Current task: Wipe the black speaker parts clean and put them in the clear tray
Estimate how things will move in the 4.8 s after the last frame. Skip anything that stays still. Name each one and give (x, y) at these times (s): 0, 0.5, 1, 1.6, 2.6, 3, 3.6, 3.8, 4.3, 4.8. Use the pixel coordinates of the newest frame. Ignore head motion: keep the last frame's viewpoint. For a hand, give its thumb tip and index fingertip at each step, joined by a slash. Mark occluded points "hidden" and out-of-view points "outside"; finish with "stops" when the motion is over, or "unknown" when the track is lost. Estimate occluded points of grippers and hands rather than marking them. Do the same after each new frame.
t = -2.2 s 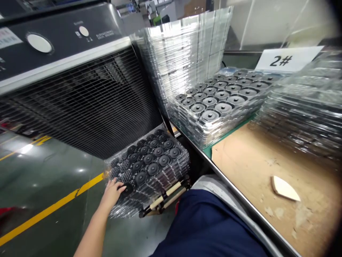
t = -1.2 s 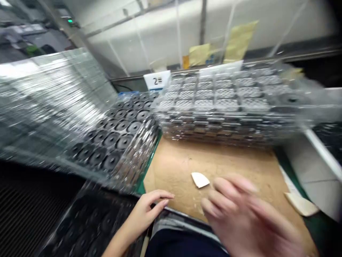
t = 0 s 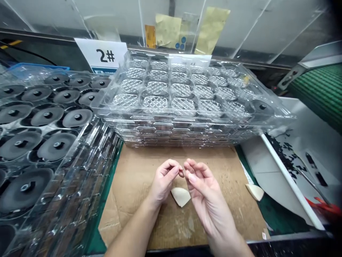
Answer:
left hand: (179, 167)/(180, 171) (180, 170)/(180, 168) (177, 167)/(176, 167) (178, 167)/(176, 166) (178, 168)/(176, 167) (178, 170)/(178, 170) (173, 159)/(172, 164) (177, 163)/(176, 158) (219, 248)/(218, 216) outside
right hand: (191, 176)/(199, 166) (181, 170)/(189, 164) (179, 170)/(183, 166) (179, 170)/(182, 167) (180, 171)/(182, 167) (180, 174)/(183, 170) (275, 135)/(259, 130) outside outside/(255, 246) outside/(206, 253)

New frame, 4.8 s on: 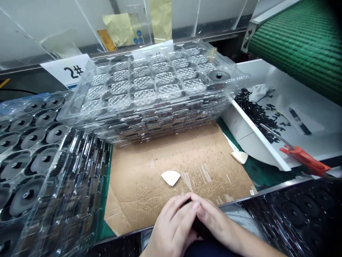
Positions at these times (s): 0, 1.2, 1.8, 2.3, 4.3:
black speaker part: (197, 223) (146, 207) (162, 211) (180, 214) hidden
white wedge sponge: (171, 178) (137, 220) (172, 190) (173, 168) (174, 214)
left hand: (195, 229)/(195, 208) (150, 212)/(148, 186) unknown
right hand: (196, 213)/(181, 211) (147, 224)/(133, 214) (188, 220)/(172, 213) (188, 181)/(173, 177) (207, 231)/(176, 227)

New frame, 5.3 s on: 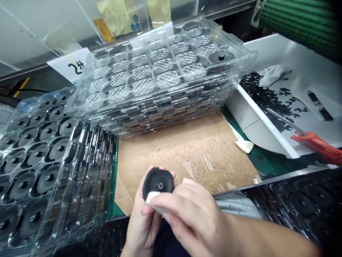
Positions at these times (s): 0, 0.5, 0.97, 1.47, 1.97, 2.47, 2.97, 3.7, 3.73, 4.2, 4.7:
black speaker part: (159, 186) (164, 191) (151, 197) (146, 206) outside outside outside (144, 146) (140, 149) (134, 164) (137, 199)
white wedge sponge: (156, 201) (167, 175) (127, 195) (178, 170) outside (224, 250) (178, 206) (118, 138) (121, 143) (137, 159) (137, 159)
left hand: (157, 192)/(152, 170) (152, 191)/(158, 170) (148, 197)/(158, 182) (124, 213)/(150, 183) (148, 240)/(164, 217) outside outside/(123, 220) (132, 151)/(140, 140) (132, 151)/(140, 140) (115, 173)/(133, 150) (120, 211)/(138, 177)
right hand: (167, 214)/(149, 200) (175, 189)/(161, 180) (149, 192)/(132, 191) (184, 175)/(176, 164) outside (231, 248)/(211, 211) (178, 200)/(170, 192) (134, 148)/(116, 144) (133, 148)/(116, 145) (154, 164)/(138, 161) (154, 160)/(137, 158)

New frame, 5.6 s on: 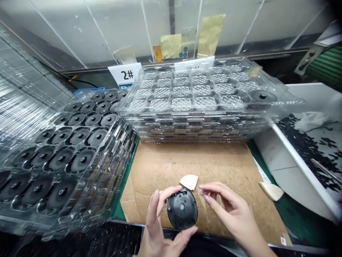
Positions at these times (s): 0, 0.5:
black speaker part: (182, 208) (187, 224)
left hand: (189, 220)/(153, 192) (195, 240)/(166, 180)
right hand: (205, 198)/(199, 191) (196, 233)/(190, 221)

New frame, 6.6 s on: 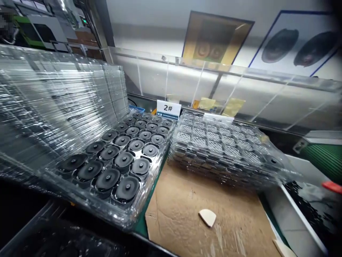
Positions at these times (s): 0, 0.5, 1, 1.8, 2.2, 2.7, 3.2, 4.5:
red air blow gun: hidden hidden (211, 131) (207, 137) (207, 137) (206, 142) (202, 148) (190, 189)

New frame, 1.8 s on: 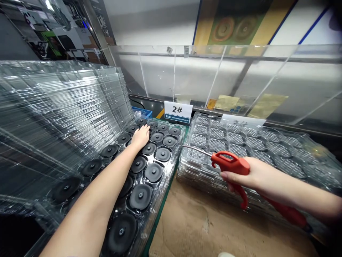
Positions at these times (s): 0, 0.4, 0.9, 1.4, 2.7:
red air blow gun: (234, 165) (234, 166) (232, 173) (226, 179) outside
left hand: (152, 134)/(151, 128) (152, 134)/(151, 128) (153, 133)/(152, 127) (165, 152)/(168, 143) unknown
right hand: (219, 174)/(228, 183) (218, 174)/(230, 184) (217, 183)/(232, 194) (215, 188)/(230, 198) outside

